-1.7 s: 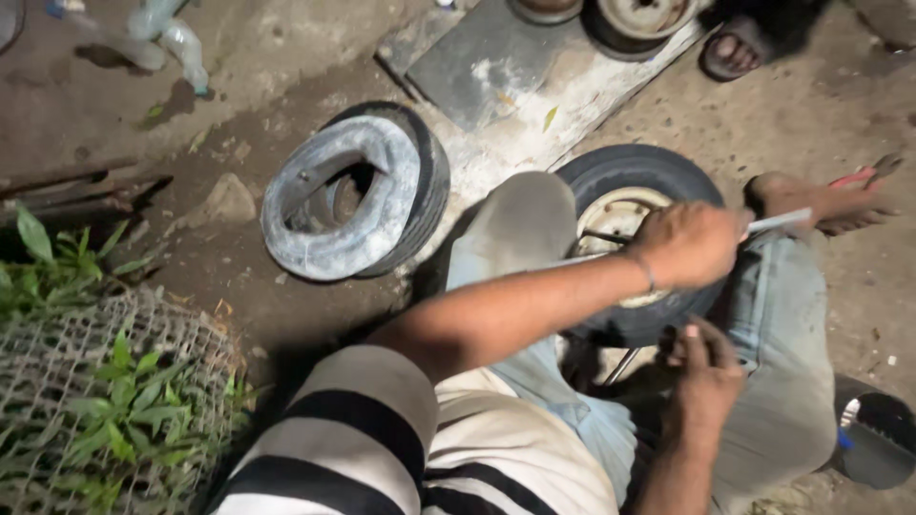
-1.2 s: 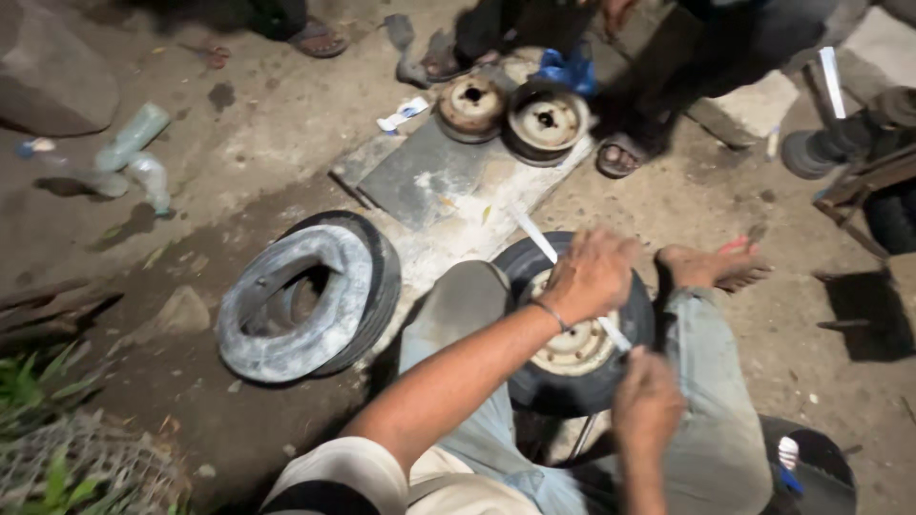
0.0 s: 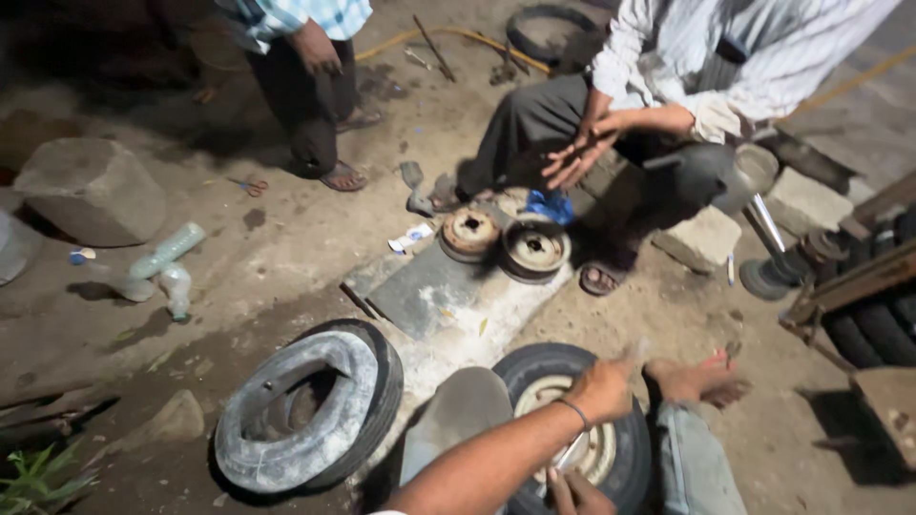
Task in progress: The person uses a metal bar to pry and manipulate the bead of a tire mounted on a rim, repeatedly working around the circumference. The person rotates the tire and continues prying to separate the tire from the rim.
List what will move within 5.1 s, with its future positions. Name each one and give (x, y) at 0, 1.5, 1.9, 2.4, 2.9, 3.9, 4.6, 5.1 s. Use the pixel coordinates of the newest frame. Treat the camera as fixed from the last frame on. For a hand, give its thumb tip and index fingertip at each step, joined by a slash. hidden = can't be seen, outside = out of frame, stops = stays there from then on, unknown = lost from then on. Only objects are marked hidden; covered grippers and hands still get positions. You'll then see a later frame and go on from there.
T-handle socket wrench with silver metal bar: (587, 426) (589, 427) (560, 418) (554, 405) (567, 386) (562, 436) (574, 393) (590, 393)
left hand: (619, 394)/(633, 353) (544, 475)/(576, 449) (518, 349)/(514, 344) (620, 397)/(650, 370) (511, 413)/(525, 390) (481, 468)/(489, 440) (600, 309)/(595, 311) (529, 440)/(538, 410)
right hand: (559, 463)/(564, 470) (631, 389)/(625, 389) (632, 457)/(632, 462) (490, 458)/(488, 450) (632, 358)/(644, 347) (626, 443)/(625, 453) (560, 476)/(558, 512) (594, 444)/(595, 447)

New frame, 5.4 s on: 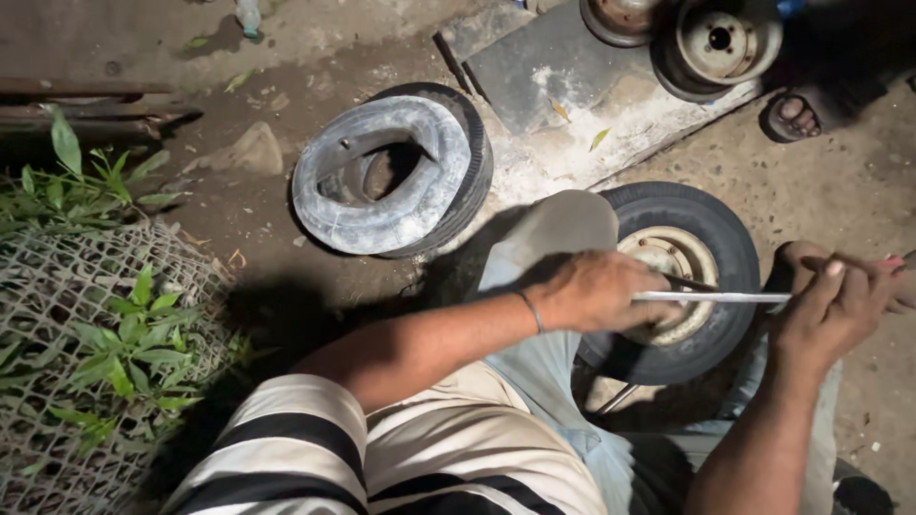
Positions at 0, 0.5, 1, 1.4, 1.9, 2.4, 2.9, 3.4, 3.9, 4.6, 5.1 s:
T-handle socket wrench with silver metal bar: (723, 298) (690, 295) (684, 316) (673, 274) (722, 301) (722, 294) (724, 282) (667, 280) (679, 297) (701, 284) (689, 311)
left hand: (668, 309)/(652, 292) (821, 223)/(798, 206) (599, 307)/(604, 280) (652, 180)/(605, 184) (811, 304)/(855, 265) (634, 313)/(624, 291) (827, 172)/(817, 166) (698, 326)/(685, 301) (744, 236)/(758, 198) (746, 319)/(789, 298) (812, 233)/(867, 185)
right hand: (829, 278)/(831, 269) (629, 355)/(625, 361) (759, 357)/(759, 352) (768, 330)/(742, 346) (596, 325)/(597, 325) (829, 299)/(836, 289) (669, 360)/(663, 377) (674, 329)/(660, 332) (677, 347)/(633, 363) (832, 339)/(860, 329) (672, 357)/(652, 373)

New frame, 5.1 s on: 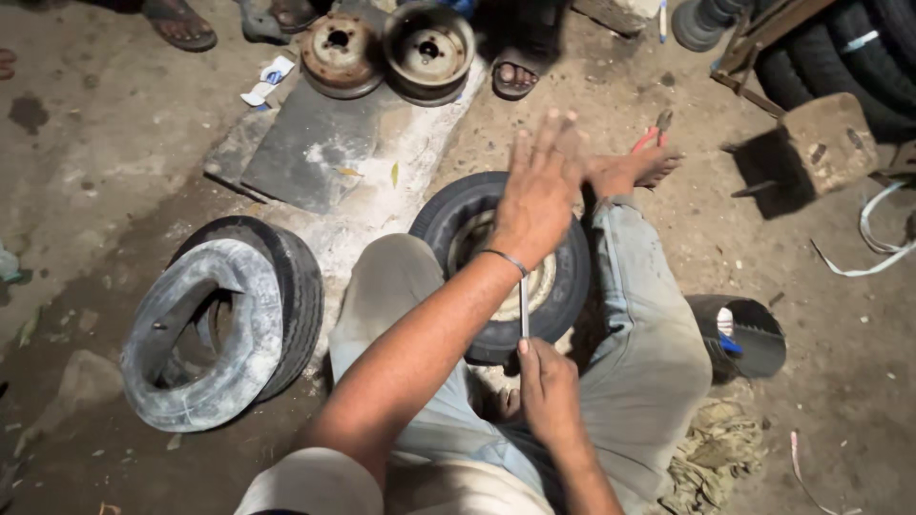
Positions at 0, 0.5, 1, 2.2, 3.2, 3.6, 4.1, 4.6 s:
T-handle socket wrench with silver metal bar: (524, 293) (513, 263) (497, 281) (505, 217) (511, 228) (520, 212) (502, 197) (485, 197)
left hand: (564, 186)/(572, 135) (554, 207)/(564, 198) (486, 361)/(501, 321) (443, 92)/(431, 102) (503, 114)/(496, 114) (515, 94)/(512, 98) (475, 261)/(482, 250) (485, 259)/(484, 252)
right hand: (530, 341)/(528, 360) (517, 342)/(525, 345) (507, 184)/(518, 174) (563, 271)/(591, 292) (537, 296)/(546, 321) (540, 290)/(548, 319) (508, 275)/(529, 255) (534, 250)/(537, 232)

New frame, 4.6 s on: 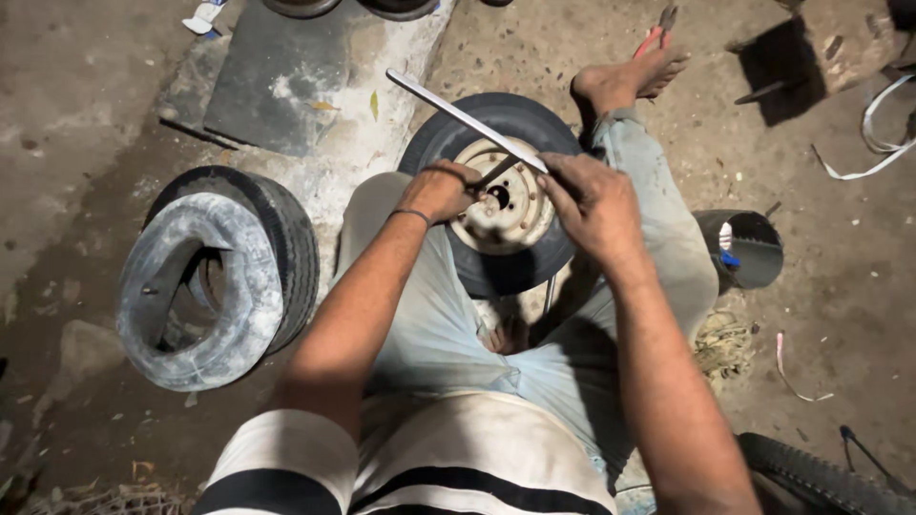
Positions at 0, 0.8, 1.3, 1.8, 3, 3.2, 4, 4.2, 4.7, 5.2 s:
T-handle socket wrench with silver metal bar: (475, 124) (478, 181) (502, 164) (488, 205) (562, 187) (606, 166) (635, 148) (634, 159) (608, 174) (574, 193)
left hand: (481, 194)/(478, 186) (365, 103)/(381, 106) (419, 61)/(409, 82) (374, 127)/(380, 111) (387, 167)/(385, 165) (477, 172)/(471, 156) (655, 75)/(633, 58) (646, 86)/(611, 80) (469, 138)/(451, 120) (441, 189)/(428, 173)
right hand: (540, 181)/(542, 160) (537, 196)/(573, 182) (536, 184)/(583, 182) (512, 216)/(530, 198) (603, 206)/(622, 190) (607, 191)/(635, 181) (652, 175)/(674, 202) (646, 180)/(670, 204) (608, 193)/(627, 191) (596, 220)/(615, 212)

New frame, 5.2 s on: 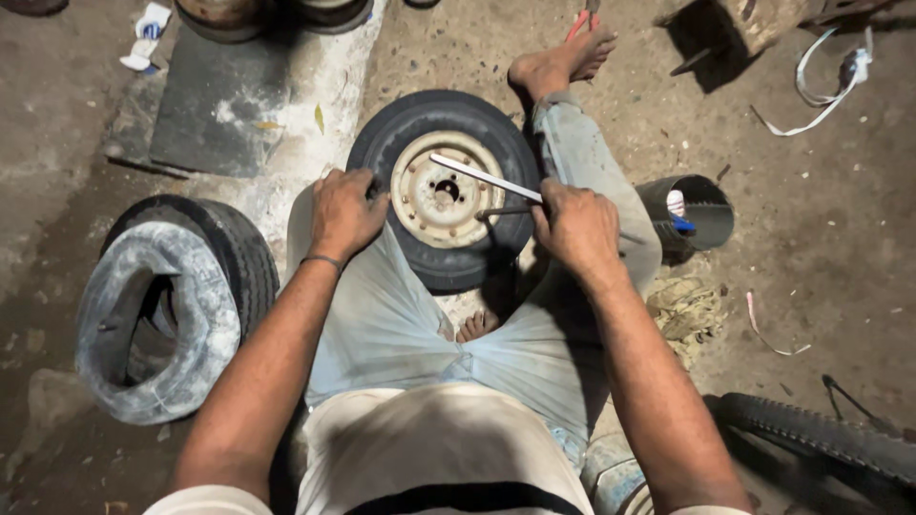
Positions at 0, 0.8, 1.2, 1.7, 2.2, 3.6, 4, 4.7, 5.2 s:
T-handle socket wrench with silver metal bar: (508, 186) (506, 176) (538, 185) (522, 165) (480, 161) (499, 187) (519, 172) (466, 175) (433, 209)
left hand: (387, 199)/(373, 186) (446, 167)/(440, 150) (573, 135)/(553, 126) (570, 133)/(549, 121) (362, 170)/(356, 163) (418, 81)/(438, 85) (508, 54)/(505, 70) (434, 225)/(452, 205) (436, 221)/(443, 218)
right hand: (532, 210)/(548, 200) (521, 211)/(537, 200) (549, 219)/(549, 194) (529, 207)/(536, 189) (506, 205)/(514, 199) (535, 242)/(524, 236) (528, 239)/(521, 240) (499, 252)/(500, 254) (497, 241)/(507, 235)

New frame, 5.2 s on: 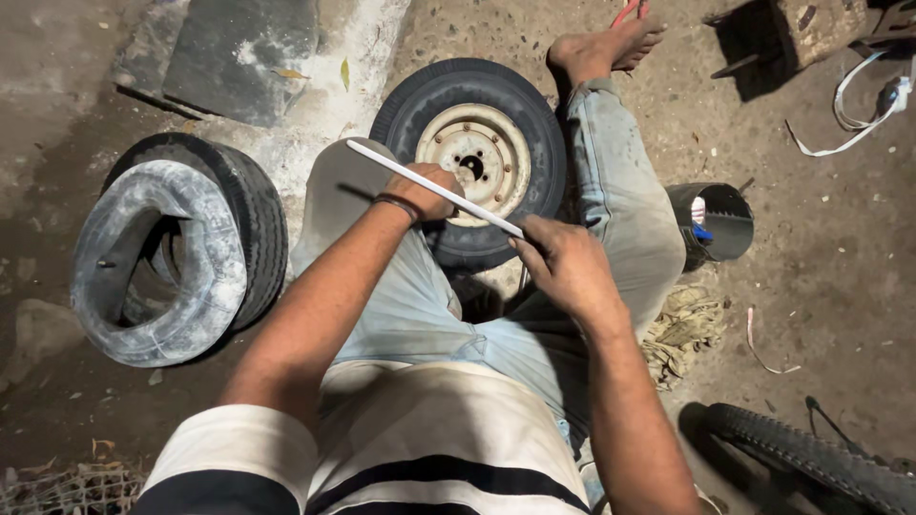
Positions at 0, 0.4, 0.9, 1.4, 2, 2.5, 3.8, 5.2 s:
T-handle socket wrench with silver metal bar: (451, 196) (468, 205) (476, 214) (474, 204) (491, 192) (535, 102) (458, 109) (498, 105)
left hand: (450, 207)/(457, 204) (448, 165)/(453, 162) (410, 192)/(404, 212) (358, 145)/(367, 136) (399, 141)/(415, 135) (362, 138)/(364, 132) (359, 124)/(363, 127) (457, 78)/(441, 80)
right hand: (517, 242)/(529, 236) (536, 225)/(548, 200) (517, 184)/(544, 176) (511, 205)/(565, 196) (489, 215)/(514, 195) (533, 118)/(554, 115) (464, 125)/(474, 105) (531, 129)/(561, 123)

